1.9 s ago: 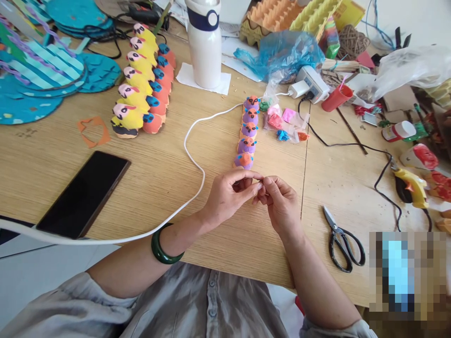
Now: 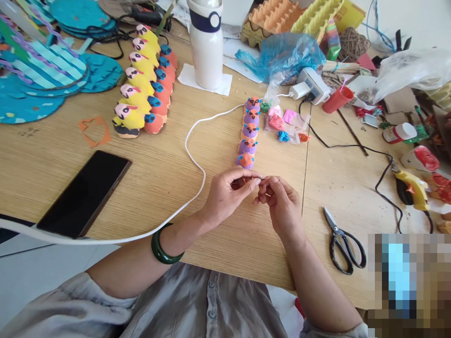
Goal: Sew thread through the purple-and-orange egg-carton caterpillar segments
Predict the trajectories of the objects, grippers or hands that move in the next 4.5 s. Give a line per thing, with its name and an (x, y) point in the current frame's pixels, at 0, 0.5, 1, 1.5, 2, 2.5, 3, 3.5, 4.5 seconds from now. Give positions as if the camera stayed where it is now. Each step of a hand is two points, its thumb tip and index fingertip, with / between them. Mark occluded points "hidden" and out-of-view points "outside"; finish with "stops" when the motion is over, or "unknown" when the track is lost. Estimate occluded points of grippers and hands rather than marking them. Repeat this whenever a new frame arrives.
right hand: (270, 175)/(261, 186) (270, 176)/(262, 186) (268, 177)/(262, 187) (266, 177)/(261, 187) (266, 177)/(260, 184) (261, 180)/(257, 181) stops

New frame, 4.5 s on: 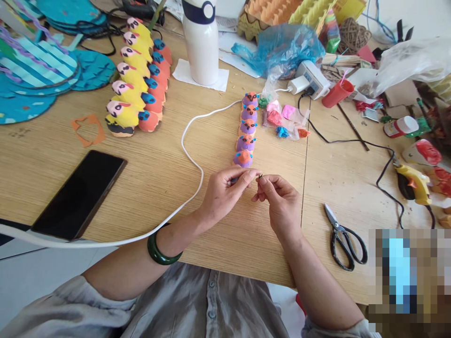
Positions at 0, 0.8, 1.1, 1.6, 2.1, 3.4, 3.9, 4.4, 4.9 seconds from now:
thin black clay strip: (259, 176) (259, 176) (260, 175) (258, 176) (259, 173) (263, 170) (256, 147) (250, 145) (249, 146)
left hand: (257, 172)/(262, 178) (259, 176)/(260, 181) (257, 171)/(261, 178) (257, 175)/(256, 179) (257, 170)/(254, 185) (251, 162)/(256, 166) (239, 138)/(242, 135) (242, 145)/(248, 134) (243, 145)/(248, 134)
right hand: (260, 177)/(258, 185) (259, 177)/(257, 186) (260, 176)/(258, 184) (259, 175)/(256, 186) (261, 174)/(259, 183) (263, 169)/(261, 177) (256, 145)/(254, 151) (248, 143)/(246, 150) (249, 144)/(249, 154)

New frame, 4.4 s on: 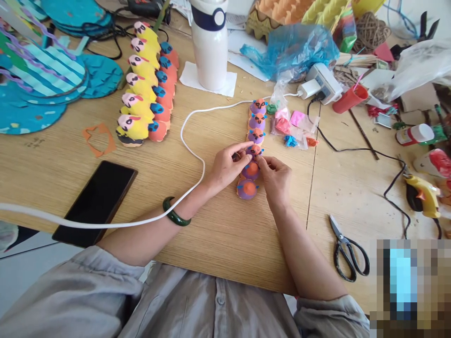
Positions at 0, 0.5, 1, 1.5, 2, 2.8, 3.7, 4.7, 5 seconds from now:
small black clay lump: hidden hidden hidden hidden hidden hidden hidden (256, 184) (263, 192)
left hand: (250, 156)/(256, 145) (250, 156)/(256, 145) (250, 157)/(256, 145) (251, 157)/(255, 145) (251, 157)/(256, 145) (255, 155)/(256, 146) (243, 147)/(247, 146) (247, 158)/(274, 155) (263, 181)/(280, 165)
right hand: (256, 155)/(253, 160) (257, 155)/(256, 165) (256, 155)/(256, 165) (256, 155)/(256, 164) (256, 154)/(256, 164) (263, 155)/(258, 165) (275, 165)/(268, 170) (270, 191)/(272, 183) (262, 193)/(265, 189)

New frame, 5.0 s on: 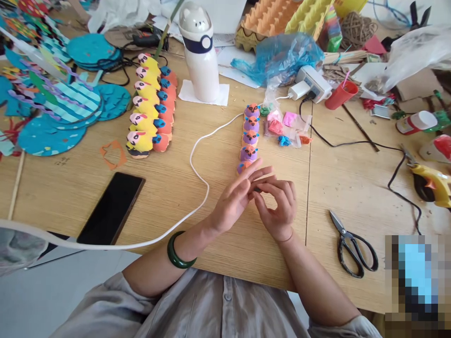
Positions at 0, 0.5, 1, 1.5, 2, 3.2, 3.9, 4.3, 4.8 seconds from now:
left hand: (249, 178)/(267, 163) (261, 189)/(258, 196) (258, 183)/(254, 197) (259, 183)/(253, 197) (258, 183)/(250, 199) (258, 184)/(253, 194) (248, 173)/(252, 176) (246, 177)/(250, 169) (245, 176)/(251, 173)
right hand: (255, 191)/(256, 186) (260, 194)/(259, 187) (258, 192)/(258, 187) (256, 193)/(257, 190) (256, 192)/(255, 190) (256, 190)/(256, 188) (274, 180)/(267, 181) (275, 178)/(268, 188) (275, 176)/(269, 188)

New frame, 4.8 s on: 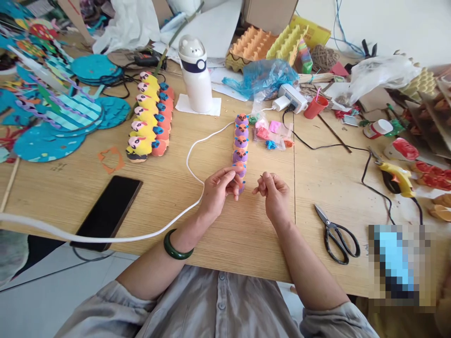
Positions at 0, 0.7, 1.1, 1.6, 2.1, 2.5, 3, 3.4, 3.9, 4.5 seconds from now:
left hand: (237, 172)/(242, 170) (244, 176)/(244, 166) (242, 176)/(248, 174) (248, 179)/(251, 176) (246, 179)/(247, 183) (248, 180)/(250, 181) (245, 180)/(248, 181) (248, 183)/(251, 182) (247, 182)/(249, 183) (246, 175)/(241, 188)
right hand: (263, 171)/(259, 183) (260, 172)/(255, 173) (261, 172)/(254, 183) (260, 173)/(252, 184) (256, 174)/(249, 187) (255, 174)/(249, 187) (252, 175)/(247, 189) (250, 176)/(247, 194) (250, 177)/(244, 193) (252, 184)/(242, 175)

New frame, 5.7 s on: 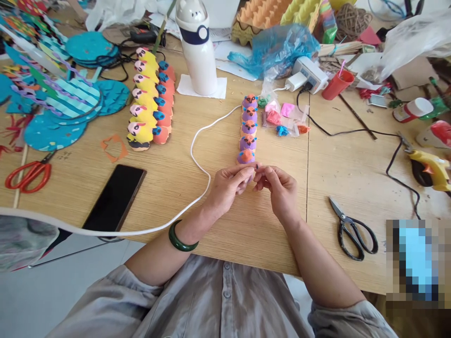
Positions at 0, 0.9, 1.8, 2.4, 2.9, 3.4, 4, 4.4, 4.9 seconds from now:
thin black clay strip: (256, 169) (267, 169) (262, 171) (258, 172) (260, 173) (262, 168) (262, 172) (262, 175) hidden
left hand: (256, 169)/(260, 166) (254, 170)/(260, 164) (255, 172)/(261, 164) (259, 179)/(263, 168) (259, 175)/(260, 174) (249, 165)/(253, 162) (246, 162)/(250, 161) (252, 167)/(256, 165) (253, 170)/(258, 166)
right hand: (264, 167)/(255, 174) (268, 163)/(263, 173) (262, 165)/(261, 178) (261, 166)/(261, 183) (262, 167)/(259, 183) (266, 163)/(263, 176) (261, 165)/(260, 180) stops

